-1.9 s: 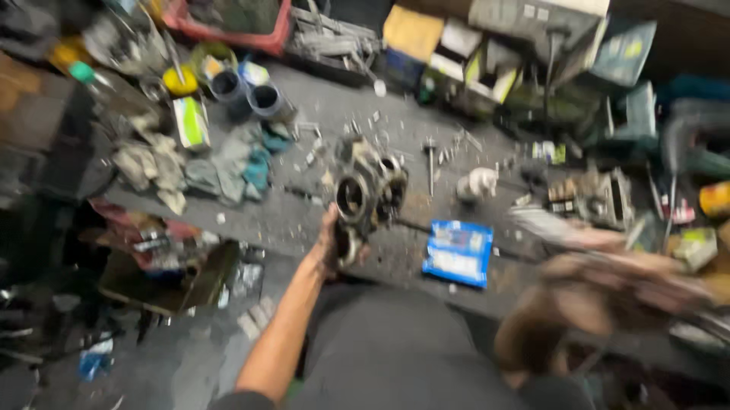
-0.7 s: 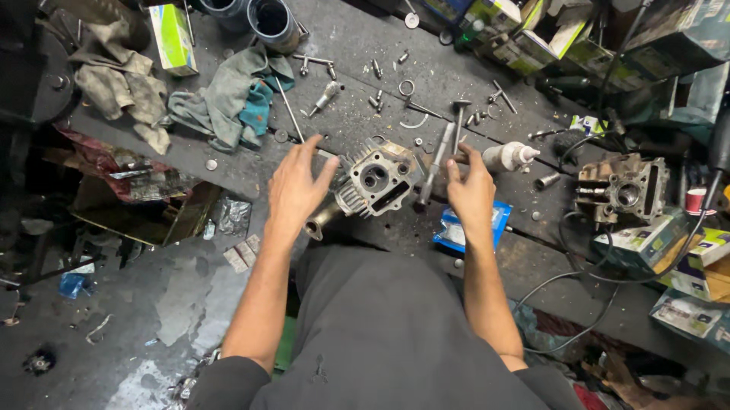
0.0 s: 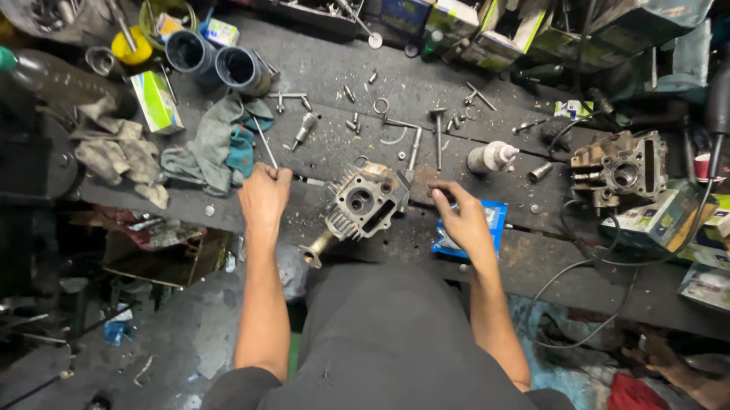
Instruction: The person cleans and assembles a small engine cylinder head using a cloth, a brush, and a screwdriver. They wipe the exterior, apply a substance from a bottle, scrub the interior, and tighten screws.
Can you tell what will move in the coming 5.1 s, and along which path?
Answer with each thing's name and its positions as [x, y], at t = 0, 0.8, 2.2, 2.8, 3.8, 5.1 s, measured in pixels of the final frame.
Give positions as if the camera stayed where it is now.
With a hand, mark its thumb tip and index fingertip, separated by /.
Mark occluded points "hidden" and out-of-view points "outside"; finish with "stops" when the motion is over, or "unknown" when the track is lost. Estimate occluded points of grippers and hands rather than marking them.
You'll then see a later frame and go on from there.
grey and teal cloth: [217, 146] [217, 146] [126, 170] [165, 179] [236, 167] [226, 168]
blue plastic parts packet: [470, 230] [470, 230] [470, 230] [470, 230] [488, 225] [467, 221]
thin steel rod: [266, 145] outside hidden hidden hidden hidden
left hand: [280, 172]/[271, 181] outside/[331, 8] [99, 211]/[97, 194] [123, 222]/[119, 216] [212, 138]/[212, 130] [218, 151]/[220, 144]
right hand: [434, 194]/[433, 185] [443, 221]/[443, 207] [415, 203]/[411, 194] [419, 204]/[413, 193] [433, 209]/[429, 197] [499, 171]/[524, 165]

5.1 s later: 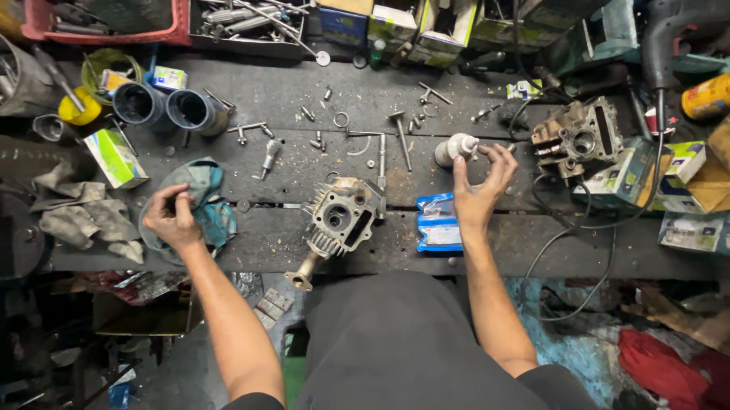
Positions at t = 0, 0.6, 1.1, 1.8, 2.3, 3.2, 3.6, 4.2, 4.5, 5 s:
finned cylinder head with intake pipe: [342, 216] [342, 216] [342, 216] [342, 216] [342, 216] [342, 216] [342, 216] [330, 214] stops
grey and teal cloth: [194, 208] [192, 208] [193, 207] [184, 210] [181, 202] [189, 201] [184, 204] [175, 218] stops
white squeeze bottle: [455, 150] [457, 146] [459, 140] [461, 67] [440, 61] stops
left hand: [181, 193]/[182, 187] [180, 193]/[183, 186] [183, 192]/[185, 185] [182, 190]/[180, 185] [156, 175]/[144, 162] [207, 208]/[202, 203] [193, 218]/[191, 213] [161, 205]/[159, 210] [154, 219]/[150, 216] [177, 207]/[173, 214]
right hand: [460, 161]/[482, 151] [455, 146]/[476, 137] [458, 134]/[480, 124] [468, 76]/[490, 53] [409, 146]/[411, 130] [204, 199]/[207, 184] [200, 206]/[200, 188] [251, 267]/[263, 257] [292, 270]/[292, 260] [316, 255]/[279, 215]

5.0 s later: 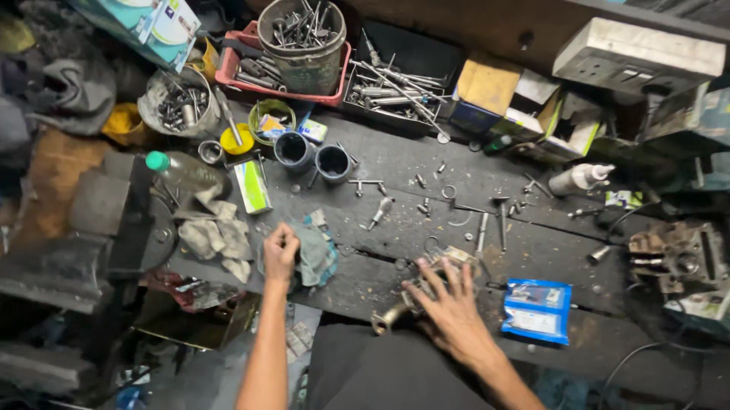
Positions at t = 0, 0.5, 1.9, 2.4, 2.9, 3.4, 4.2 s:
finned cylinder head with intake pipe: [443, 285] [427, 260] [422, 281] [440, 281] stops
left hand: [295, 239]/[289, 245] [299, 235]/[291, 241] [316, 240]/[301, 250] [322, 234]/[305, 244] [323, 240]/[307, 248] stops
right hand: [423, 324]/[405, 279] [392, 261]/[424, 224] [389, 279]/[424, 250] [423, 240]/[454, 231] [395, 124]/[410, 116] [400, 128]/[406, 123] [391, 127]/[403, 125]

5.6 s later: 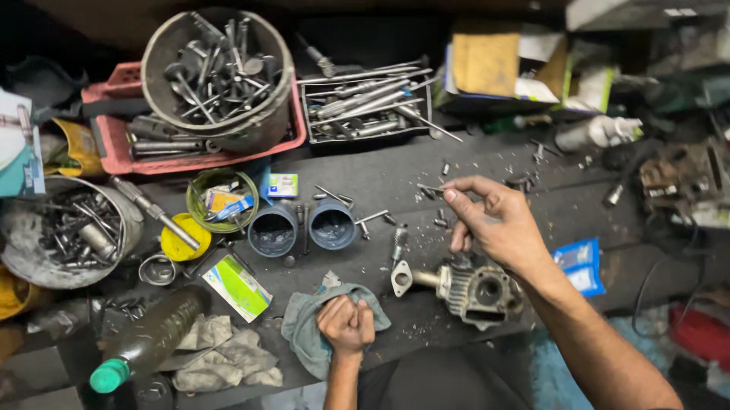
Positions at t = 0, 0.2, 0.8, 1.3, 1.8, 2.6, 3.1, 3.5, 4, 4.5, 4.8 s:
finned cylinder head with intake pipe: [481, 292] [481, 292] [481, 292] [481, 292] [502, 292] [501, 291] [504, 296] [507, 294] [514, 298] [527, 302] [527, 302]
splined steel shaft: [510, 249] [510, 249] [510, 249] [510, 249] [518, 236] [591, 252] [605, 253] [594, 252] [686, 227] [636, 242] [636, 244]
small metal punch: [432, 189] [463, 230] [531, 345] [534, 327] [536, 312] hidden hidden hidden hidden [516, 294] hidden
left hand: [359, 300]/[349, 323] [360, 296]/[351, 318] [524, 353]/[534, 337] [564, 355]/[561, 338] [533, 317]/[526, 307] [522, 302]/[512, 295] [528, 305]/[520, 296] [531, 307]/[527, 297] [529, 312]/[523, 303] [519, 301]/[512, 293] [524, 306]/[518, 300]
right hand: [450, 199]/[442, 195] [477, 238]/[464, 231] [535, 353]/[536, 343] [573, 295]/[560, 288] [518, 256]/[523, 240] [603, 255]/[578, 243] [593, 273]/[581, 254] [580, 271]/[576, 256] [654, 241]/[643, 225] [620, 250]/[614, 242] [617, 252]/[612, 242]

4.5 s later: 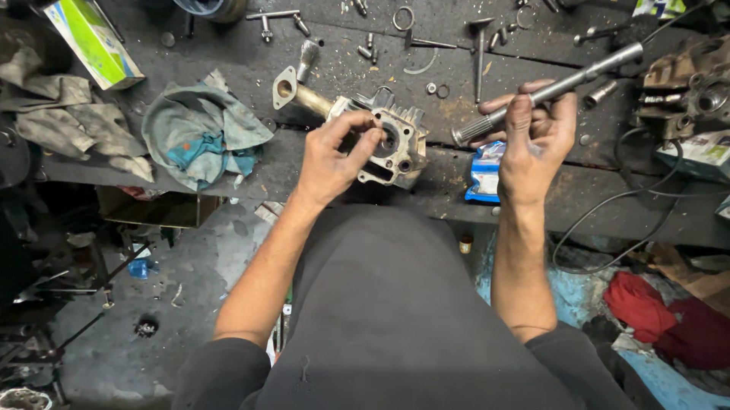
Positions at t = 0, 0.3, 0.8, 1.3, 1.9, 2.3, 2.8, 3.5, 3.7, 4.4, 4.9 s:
splined steel shaft: [547, 92] [544, 94] [488, 98] [580, 169] [504, 143] [549, 133] [525, 145] [512, 169] [502, 181] [475, 286] [445, 261]
small metal punch: [380, 129] hidden hidden hidden hidden [387, 161] [391, 165] [401, 177] stops
left hand: [379, 138]/[376, 128] [388, 149]/[382, 138] [391, 154]/[384, 141] [397, 163]/[395, 151] [391, 166]/[392, 156] [386, 166]/[380, 157] [387, 170]/[383, 162] [390, 185]/[400, 177] [392, 185]/[400, 177] stops
right hand: [521, 99]/[526, 95] [516, 100]/[523, 92] [459, 108]/[470, 98] [504, 161]/[524, 136] [465, 137]/[483, 126] [503, 134]/[523, 126] [490, 145]/[506, 133] [484, 165]/[498, 156] [474, 182]/[490, 170] [440, 271]/[454, 261] [420, 264]/[425, 261]

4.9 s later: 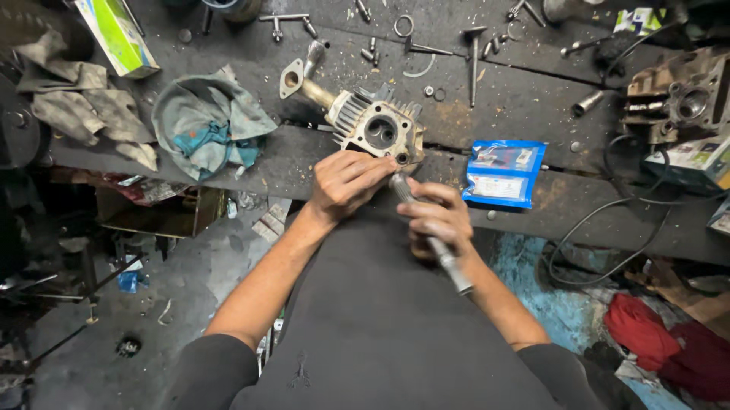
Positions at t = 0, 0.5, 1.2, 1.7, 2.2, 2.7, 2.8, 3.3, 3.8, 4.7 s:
splined steel shaft: [430, 231] [486, 302] [421, 213] [487, 288] [522, 190] [488, 205] [480, 211] [443, 250] [446, 265] [502, 246]
left hand: [387, 173]/[392, 163] [386, 177]/[391, 166] [385, 171]/[386, 161] [383, 162]/[381, 152] [364, 171]/[359, 162] [376, 195]/[390, 178] [377, 193]/[391, 176] [387, 182]/[395, 169] [388, 181]/[392, 171] [348, 133]/[340, 127]
right hand: [408, 243]/[413, 238] [442, 254]/[462, 261] [419, 223]/[434, 226] [439, 270]/[462, 257] [494, 182]/[508, 186] [464, 196]/[477, 203] [458, 202]/[468, 207] [419, 252]/[439, 258] [423, 240]/[437, 244] [471, 233]/[487, 235]

